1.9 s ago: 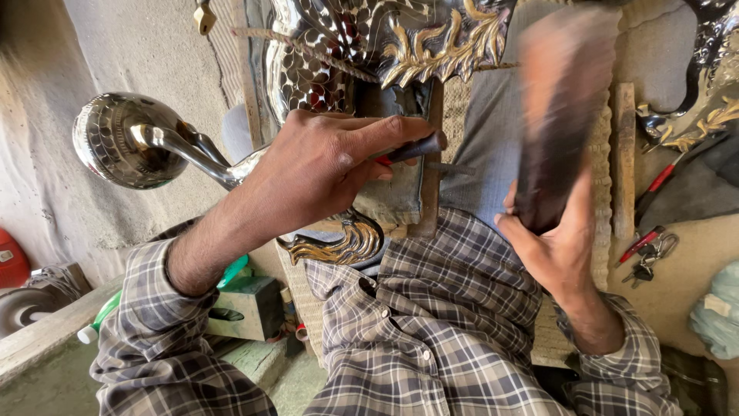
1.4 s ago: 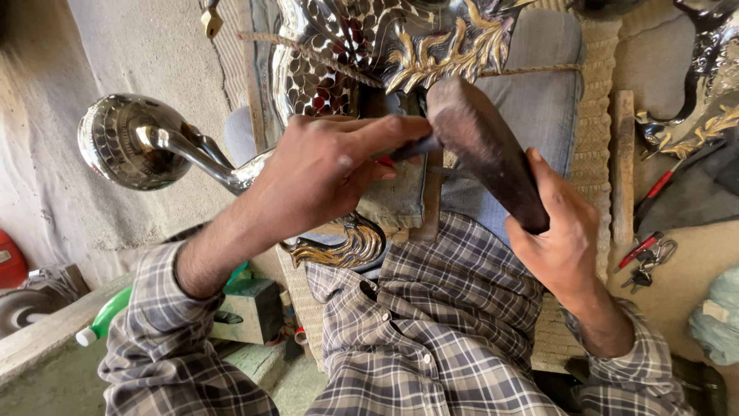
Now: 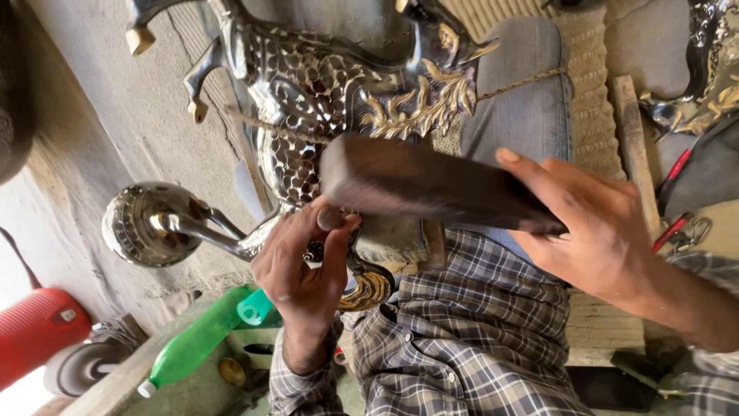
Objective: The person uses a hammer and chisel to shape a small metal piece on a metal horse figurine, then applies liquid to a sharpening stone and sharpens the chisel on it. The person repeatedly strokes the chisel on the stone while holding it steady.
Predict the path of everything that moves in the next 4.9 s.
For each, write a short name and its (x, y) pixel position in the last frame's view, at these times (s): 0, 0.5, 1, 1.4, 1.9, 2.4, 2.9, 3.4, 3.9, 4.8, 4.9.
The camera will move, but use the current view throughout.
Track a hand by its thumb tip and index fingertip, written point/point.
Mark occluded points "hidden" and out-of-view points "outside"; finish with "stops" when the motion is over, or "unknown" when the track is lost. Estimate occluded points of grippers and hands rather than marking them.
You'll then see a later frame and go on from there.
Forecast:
dark wooden mallet bar: (445, 187) (348, 223) (391, 204) (398, 197) (385, 180) (386, 195) (362, 199) (239, 249) (340, 204) (317, 164) (359, 188)
steel chisel with red band: (330, 221) hidden hidden hidden hidden hidden hidden hidden hidden (295, 220) (291, 230)
left hand: (346, 221)/(323, 205) (330, 228)/(311, 216) (334, 228)/(323, 217) (339, 228)/(323, 207) (340, 222)/(330, 214) (337, 222)/(319, 202) (307, 229)/(256, 229) (319, 222)/(298, 218) (321, 221)/(306, 224) (317, 219)/(297, 201) (322, 221)/(299, 200)
right hand: (507, 210)/(508, 153) (490, 206)/(482, 184) (504, 192)/(449, 178) (528, 180)/(449, 168) (511, 170)/(463, 140) (517, 171)/(439, 163) (508, 173)/(434, 154) (452, 192)/(373, 190) (476, 170)/(366, 181) (464, 150)/(378, 97) (494, 134)/(374, 154)

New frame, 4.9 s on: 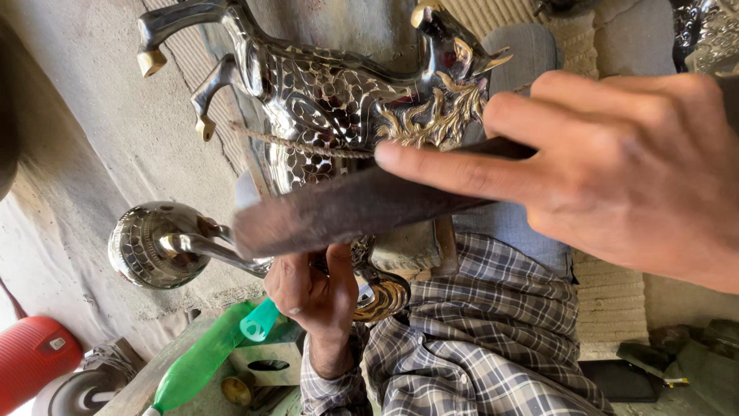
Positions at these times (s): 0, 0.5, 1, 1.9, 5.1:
dark wooden mallet bar: (381, 199) (373, 199) (632, 104) hidden hidden
steel chisel with red band: (307, 243) (288, 282) (275, 311) (327, 239) outside
engraved metal horse figurine with gold mane and ball base: (318, 139) (318, 139) (318, 139) (335, 90) hidden
left hand: (335, 232)/(313, 213) (333, 227)/(298, 212) (288, 296)/(262, 300) (333, 246)/(311, 237) outside
right hand: (510, 140)/(398, 165) (518, 144)/(390, 157) (566, 140)/(637, 89) outside unknown

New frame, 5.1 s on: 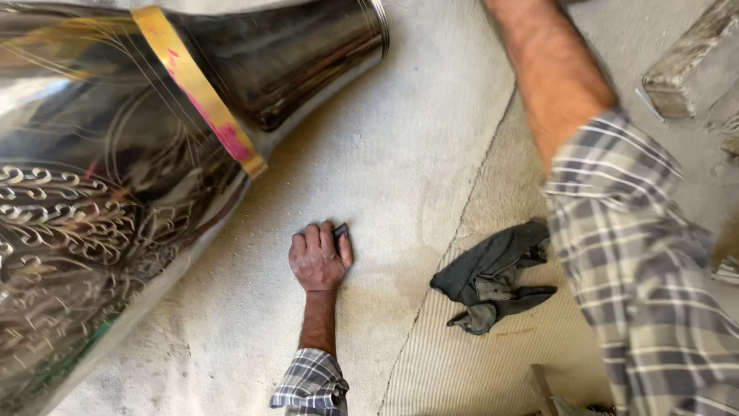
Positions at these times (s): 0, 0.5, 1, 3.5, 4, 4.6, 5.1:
steel chisel with red band: (339, 231) (353, 245) (407, 381) hidden hidden hidden hidden
flat reddish-grey sharpening stone: hidden (604, 318) outside outside stops
left hand: (349, 207)/(329, 199) (367, 222)/(351, 210) (436, 359)/(423, 353) unknown

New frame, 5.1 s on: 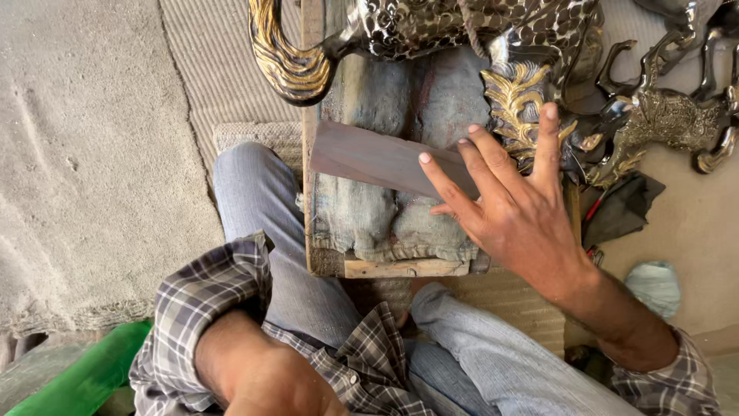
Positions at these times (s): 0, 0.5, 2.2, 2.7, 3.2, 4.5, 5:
steel chisel with red band: hidden (192, 171) hidden (141, 160) hidden hidden (342, 322)
engraved metal horse figurine with gold mane and ball base: (473, 23) (473, 23) (542, 87) (545, 64) stops
small white oil bottle: hidden hidden hidden hidden hidden (390, 286) (400, 261)
blue bottle cap: hidden hidden hidden hidden hidden (364, 294) (373, 270)
left hand: outside (213, 77)/(191, 97) (454, 23)/(427, 18) (166, 161)/(153, 185) (257, 355)/(236, 348) (352, 284)/(356, 289) (355, 253)/(352, 279)
right hand: (434, 215)/(430, 168) (504, 90)/outside (532, 181)/(528, 156) (573, 192)/(575, 176) unknown

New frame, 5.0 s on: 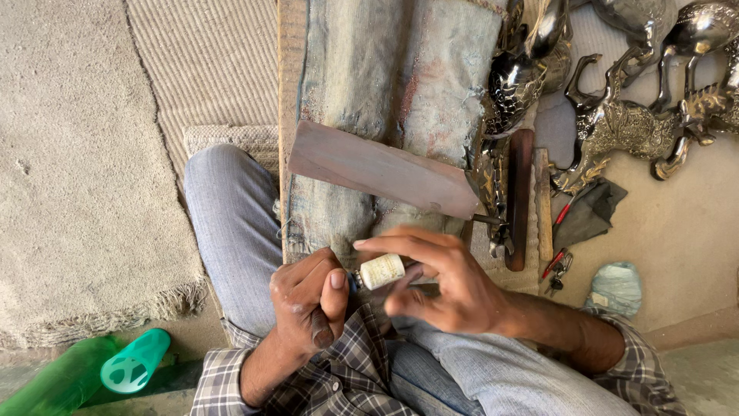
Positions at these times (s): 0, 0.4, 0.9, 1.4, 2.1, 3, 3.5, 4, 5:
steel chisel with red band: (322, 335) (310, 270) (323, 279) (244, 269) (256, 278) (318, 262) (267, 256) (289, 293) (295, 343)
small white oil bottle: (381, 272) (398, 262) (402, 265) (421, 169) (389, 164) (409, 219) (381, 225) (395, 231) (384, 270)
blue bottle cap: (353, 281) (359, 269) (368, 269) (296, 244) (303, 237) (367, 229) (337, 231) (353, 244) (347, 285)
left hand: (335, 264)/(332, 290) (344, 238)/(350, 268) (347, 241)/(344, 283) (275, 226)/(281, 273) (278, 219)/(292, 258) (381, 245)/(365, 222) (351, 243)/(339, 221) (370, 254)/(353, 234) (362, 292)/(341, 274)
right hand: (387, 307)/(369, 265) (402, 279)/(395, 282) (418, 275)/(410, 276) (427, 184)/(418, 164) (398, 180)/(390, 159) (420, 232)/(412, 221) (378, 238)/(369, 208) (433, 249)/(396, 198) (402, 275)/(365, 214)

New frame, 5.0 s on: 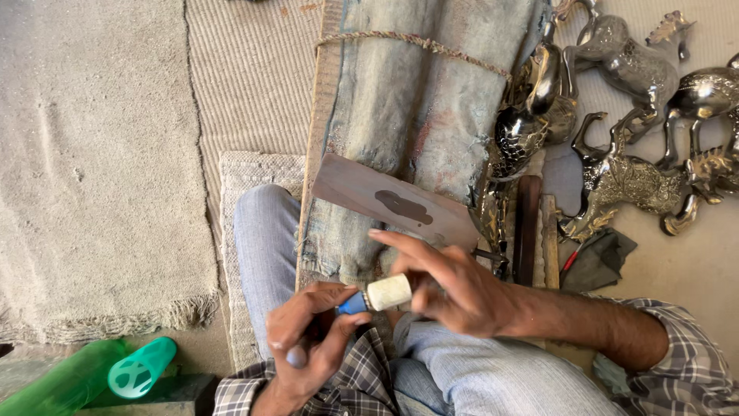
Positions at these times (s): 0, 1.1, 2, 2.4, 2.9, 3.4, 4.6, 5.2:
steel chisel with red band: (299, 354) hidden (270, 246) (278, 188) (267, 190) (252, 191) (457, 270) (491, 239)
left hand: (366, 312)/(348, 293) (252, 377)/(235, 385) (277, 237)/(279, 232) (298, 180)/(299, 162) (283, 180)/(292, 171) (272, 180)/(282, 177) (301, 228)/(291, 199) (360, 245)/(339, 157)
right hand: (404, 299)/(375, 239) (431, 239)/(427, 137) (399, 222)/(390, 130) (351, 195)/(334, 106) (359, 193)/(348, 103) (460, 160)/(488, 111) (452, 274)/(444, 248) (478, 241)/(470, 223)

